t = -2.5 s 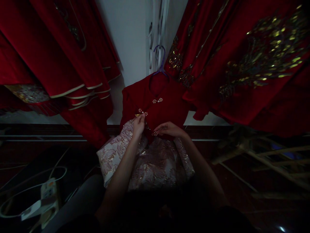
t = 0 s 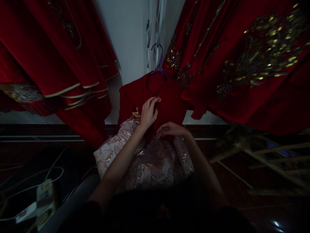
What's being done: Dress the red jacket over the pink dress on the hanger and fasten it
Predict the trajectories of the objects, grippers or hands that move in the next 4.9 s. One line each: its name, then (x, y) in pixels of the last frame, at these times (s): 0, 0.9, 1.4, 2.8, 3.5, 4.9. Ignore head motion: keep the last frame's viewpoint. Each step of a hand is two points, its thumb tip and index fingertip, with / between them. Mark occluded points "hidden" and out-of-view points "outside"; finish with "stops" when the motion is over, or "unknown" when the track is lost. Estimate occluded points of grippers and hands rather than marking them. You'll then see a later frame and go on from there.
red jacket: (155, 104) (159, 108) (161, 108) (159, 88) (157, 92) (131, 112)
pink brocade dress: (146, 161) (146, 161) (146, 161) (146, 161) (146, 161) (151, 153)
left hand: (157, 111)/(158, 101) (148, 92)/(151, 88) (145, 92)/(147, 91) (133, 93)/(129, 86) (132, 93)/(126, 88) (156, 107)/(158, 105)
right hand: (160, 135)/(157, 134) (161, 135)/(157, 134) (159, 122)/(157, 121) (177, 91)/(182, 90) (178, 90)/(184, 93) (188, 107)/(187, 109)

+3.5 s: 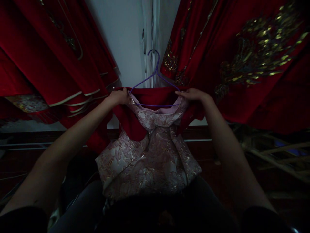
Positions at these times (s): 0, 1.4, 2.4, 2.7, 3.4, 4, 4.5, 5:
red jacket: (153, 97) (127, 117) stops
left hand: (131, 98)/(125, 93) (155, 110)/(157, 108) (149, 121)/(151, 120) (151, 121)/(152, 120) (148, 119)/(150, 118) (159, 115)/(160, 116) (113, 97)/(116, 98) (112, 101)/(115, 101)
right hand: (176, 92)/(183, 95) (187, 109)/(186, 110) (199, 104)/(197, 107) (199, 104)/(197, 106) (200, 101)/(197, 102) (178, 89)/(178, 90) (181, 86)/(182, 87) (181, 86)/(182, 86)

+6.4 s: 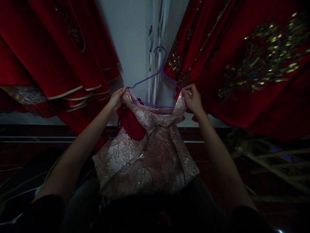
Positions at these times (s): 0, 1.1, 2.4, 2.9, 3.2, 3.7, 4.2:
red jacket: (132, 125) (132, 125) (142, 103) (138, 101) (136, 102) (144, 97) (150, 95)
left hand: (126, 88)/(128, 90) (124, 95)/(126, 93) (146, 73)/(143, 74) (140, 78)/(140, 80) unknown
right hand: (184, 89)/(183, 89) (182, 90)/(182, 90) (181, 86)/(180, 91) (154, 88)/(157, 88) (155, 109)/(157, 108) (160, 100)/(163, 96) (185, 80)/(181, 78)

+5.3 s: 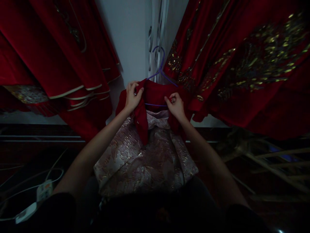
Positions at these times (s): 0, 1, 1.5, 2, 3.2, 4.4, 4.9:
left hand: (143, 89)/(140, 88) (152, 108)/(150, 103) (152, 109)/(149, 106) (153, 109)/(154, 108) (156, 107)/(154, 108) (158, 110)/(160, 109) (159, 109)/(157, 108)
right hand: (166, 98)/(170, 99) (154, 105)/(157, 104) (155, 106)/(156, 103) (157, 105)/(158, 102) (157, 106)/(158, 103) (160, 109)/(159, 105) (161, 109)/(160, 102)

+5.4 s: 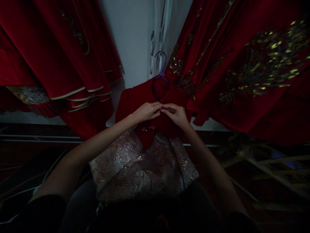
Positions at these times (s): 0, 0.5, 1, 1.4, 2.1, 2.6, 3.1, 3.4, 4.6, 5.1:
left hand: (159, 112)/(162, 109) (159, 111)/(161, 111) (161, 112)/(163, 108) (161, 115)/(160, 111) (148, 116)/(148, 112) (144, 118)/(141, 118) (147, 117)/(144, 117) (147, 118)/(147, 115) stops
right hand: (163, 111)/(161, 107) (163, 111)/(161, 109) (163, 109)/(164, 104) (155, 127)/(163, 110) (178, 123)/(179, 117) (175, 129)/(175, 125) (174, 129)/(172, 128) (174, 131)/(171, 129) (149, 114)/(151, 114) (149, 114)/(151, 114)

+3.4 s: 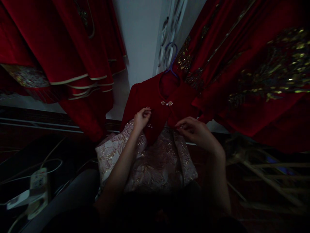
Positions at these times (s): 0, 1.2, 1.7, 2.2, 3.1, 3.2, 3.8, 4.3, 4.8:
left hand: (151, 113)/(151, 110) (152, 110)/(152, 108) (151, 111)/(151, 108) (150, 110)/(151, 108) (149, 113)/(150, 111) (151, 112)/(150, 111) (150, 121)/(143, 114) (143, 115)/(142, 116) (141, 113)/(139, 118)
right hand: (179, 129)/(177, 127) (154, 110)/(156, 109) (153, 110)/(155, 110) (154, 110)/(155, 110) (154, 111)/(152, 112) (155, 112)/(152, 111) (165, 124)/(161, 122) (171, 119)/(168, 113) (165, 124)/(164, 116)

